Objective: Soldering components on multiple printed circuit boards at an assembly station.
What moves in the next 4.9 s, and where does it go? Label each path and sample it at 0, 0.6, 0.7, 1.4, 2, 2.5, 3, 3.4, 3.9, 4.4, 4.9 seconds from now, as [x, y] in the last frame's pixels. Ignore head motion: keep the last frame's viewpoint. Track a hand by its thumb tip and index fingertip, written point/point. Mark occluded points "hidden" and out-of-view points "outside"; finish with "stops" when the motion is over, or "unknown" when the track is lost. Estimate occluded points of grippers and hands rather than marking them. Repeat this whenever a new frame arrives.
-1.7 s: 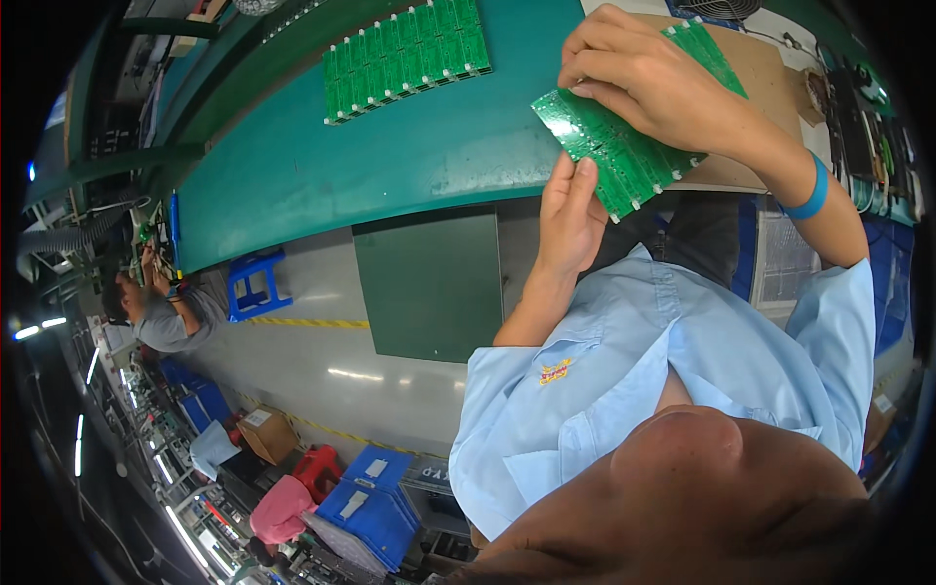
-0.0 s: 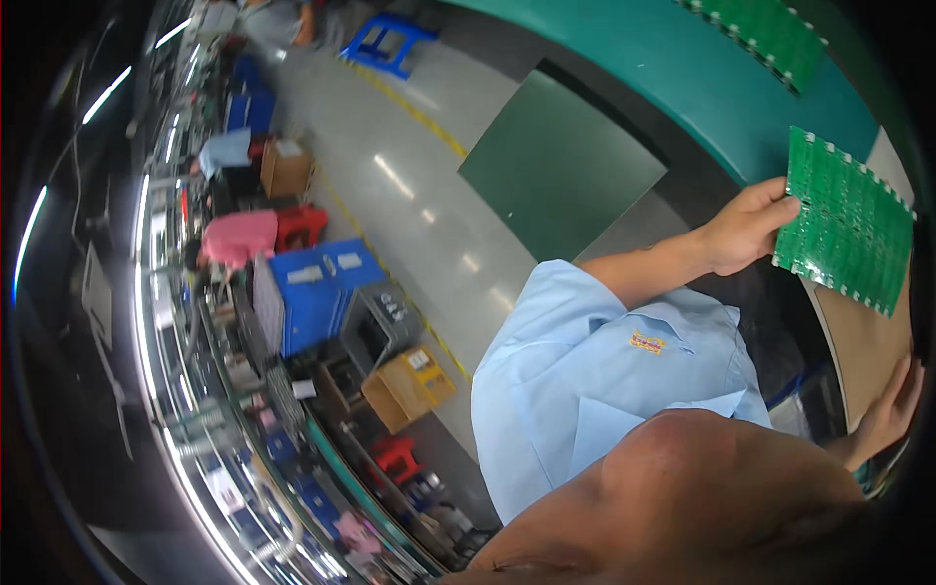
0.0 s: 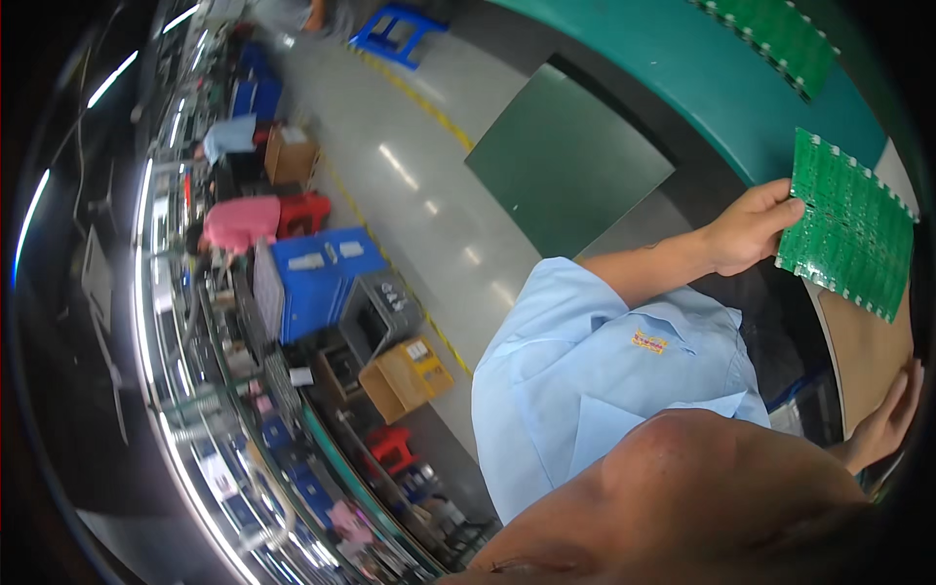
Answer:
green circuit board panel: [850, 227] [799, 198] [797, 198] [779, 193] [784, 205] [792, 211] [797, 189] [820, 199] [846, 280] [845, 289] [834, 275]
left hand: [790, 207]/[810, 191] [732, 198]/[756, 173] [729, 199]/[752, 173] [711, 198]/[732, 172] [717, 207]/[737, 180] [730, 208]/[752, 186] [731, 189]/[753, 167] [744, 176]/[767, 164] [784, 206]/[809, 206] [776, 200]/[802, 200] [792, 198]/[816, 203]
right hand: [902, 375]/[912, 352] [824, 485]/[850, 481] [819, 492]/[845, 491] [799, 517]/[825, 532] [776, 545]/[801, 559] [759, 570]/[777, 584] [758, 584]/[761, 580] [817, 433]/[837, 464] [832, 432]/[847, 434] [875, 364]/[884, 349] [871, 348]/[878, 339]

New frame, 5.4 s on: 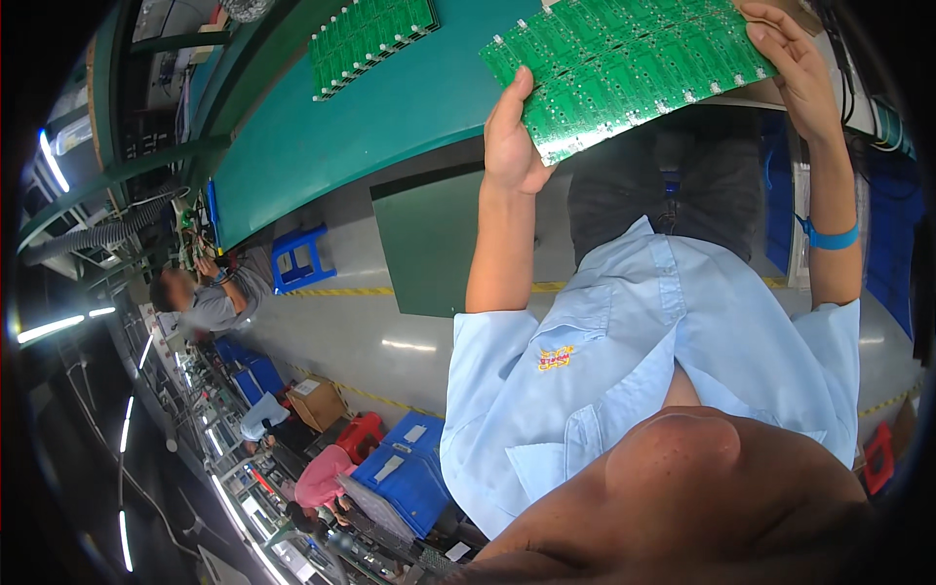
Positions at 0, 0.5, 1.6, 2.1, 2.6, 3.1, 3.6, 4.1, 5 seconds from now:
green circuit board panel: [632, 61] [598, 39] [599, 31] [585, 26] [589, 27] [585, 28] [567, 18] [560, 20] [441, 98]
left hand: [516, 76]/[548, 52] [506, 68]/[538, 39] [507, 57]/[543, 32] [499, 57]/[533, 28] [503, 52]/[536, 22] [497, 54]/[526, 22] [486, 50]/[515, 18] [481, 58]/[508, 24] [383, 193]/[388, 157]
right hand: [745, 27]/[740, 12] [702, 144]/[689, 102] [626, 142]/[622, 134] [639, 147]/[638, 146] [810, 218]/[810, 213] [903, 267]/[903, 264] [629, 214]/[611, 180] [593, 203]/[609, 196] [732, 113]/[726, 54]

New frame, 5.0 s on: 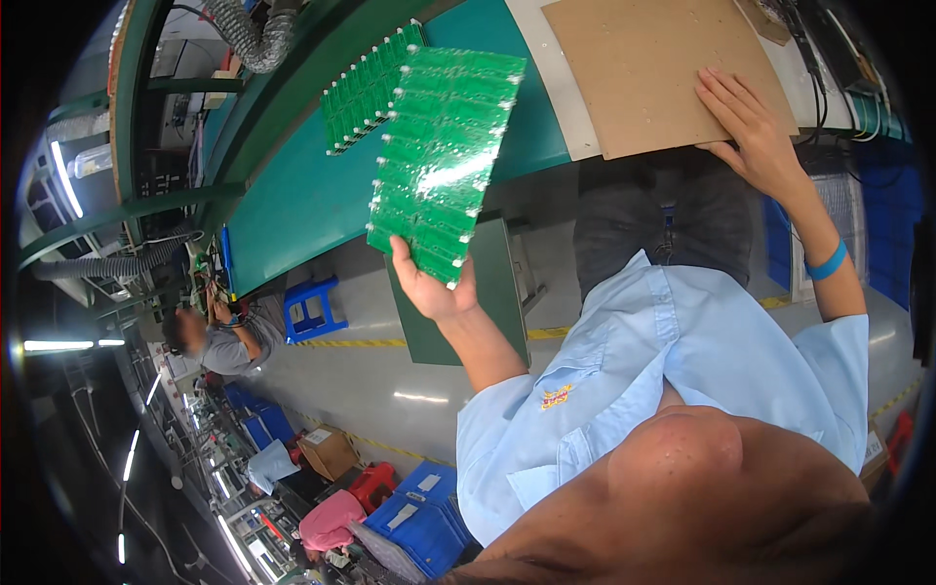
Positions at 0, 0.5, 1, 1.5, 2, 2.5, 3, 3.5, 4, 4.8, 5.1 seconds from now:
green circuit board panel: [446, 154] [475, 164] [586, 125] [594, 128] [534, 174] hidden hidden hidden outside [695, 61] [694, 74]
brown cardboard sheet: [665, 70] [694, 52] [705, 52] [662, 63] [580, 119] [578, 123] [583, 110] [564, 106] outside [684, 65] [687, 79]
left hand: [396, 244]/[400, 210] [413, 244]/[421, 210] [505, 166]/[529, 136] [521, 151]/[547, 125] [475, 156]/[541, 119] [461, 168]/[536, 127] [461, 172]/[500, 127] [481, 163]/[511, 125] [488, 138]/[561, 43] [718, 145]/[691, 80] [706, 152]/[690, 93]
right hand: [713, 141]/[702, 85] [733, 119]/[725, 69] [738, 109]/[724, 62] [710, 126]/[693, 68] [668, 164]/[644, 109] [663, 174]/[633, 121] [650, 182]/[625, 136] [643, 137]/[628, 120] [657, 109]/[660, 78] [707, 114]/[690, 88] [694, 134]/[683, 109]

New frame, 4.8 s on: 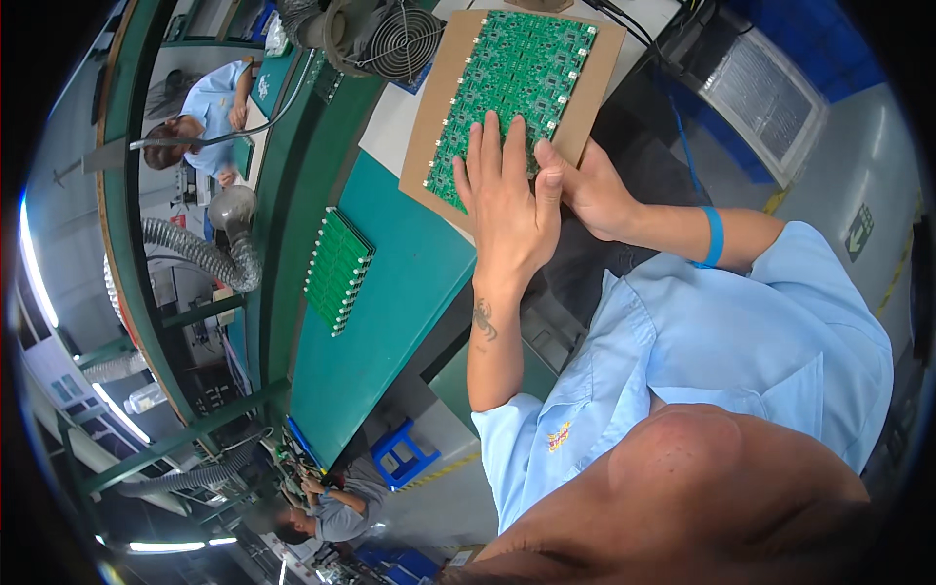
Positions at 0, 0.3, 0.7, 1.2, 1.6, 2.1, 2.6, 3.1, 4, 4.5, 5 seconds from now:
green circuit board panel: [512, 105] [524, 111] [519, 122] [493, 118] stops
brown cardboard sheet: [509, 114] [525, 117] [519, 126] [490, 122] stops
black soldering iron: [614, 13] [614, 13] [614, 13] [614, 13] [614, 13] [614, 13] [614, 13] [614, 13] outside [627, 1] [581, 68]
left hand: [563, 167]/[518, 125] [570, 173]/[531, 131] [585, 178]/[544, 133] [580, 153]/[545, 129] [572, 153]/[538, 129] [547, 180]/[519, 139] [540, 186]/[511, 144] [534, 177]/[507, 144] [548, 114]/[530, 88] [570, 155]/[517, 112] [465, 222]/[425, 214]
right hand: [540, 148]/[523, 132] [554, 164]/[539, 147] [584, 188]/[570, 180] [592, 165]/[587, 176] [589, 161]/[583, 165] [557, 194]/[562, 203] [554, 211]/[570, 225] [589, 16]/[561, 17] outside [605, 14]/outside [579, 70]/[570, 50]

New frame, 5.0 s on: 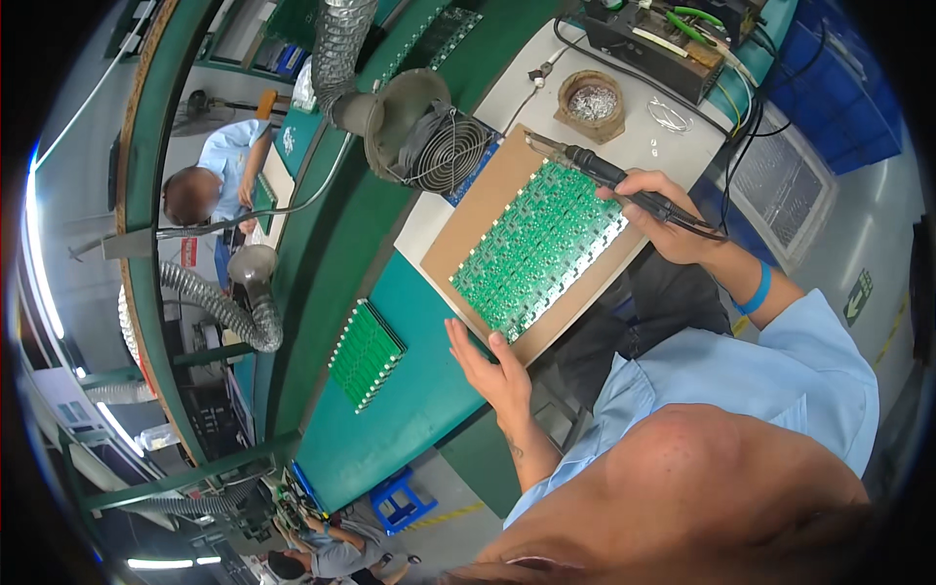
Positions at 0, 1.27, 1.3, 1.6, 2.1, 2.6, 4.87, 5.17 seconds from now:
black soldering iron: [622, 183] [662, 144] stops
left hand: [498, 335]/[459, 321] [444, 351]/[434, 333] stops
right hand: [628, 206]/[622, 185] [643, 156]/[641, 128] stops

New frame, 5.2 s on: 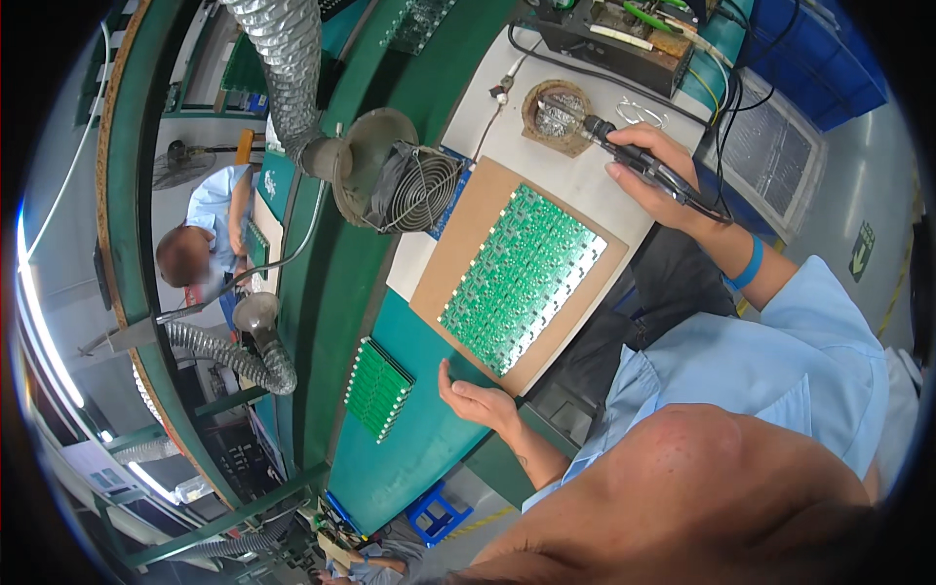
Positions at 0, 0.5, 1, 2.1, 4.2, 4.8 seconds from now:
black soldering iron: [636, 158] [641, 159] [642, 158] [701, 275] [700, 275] [702, 181]
right hand: [614, 169]/[610, 142] [619, 168]/[611, 138] [617, 170]/[605, 141] [697, 290]/[675, 267] [697, 291]/[672, 268] [646, 180]/[631, 145]

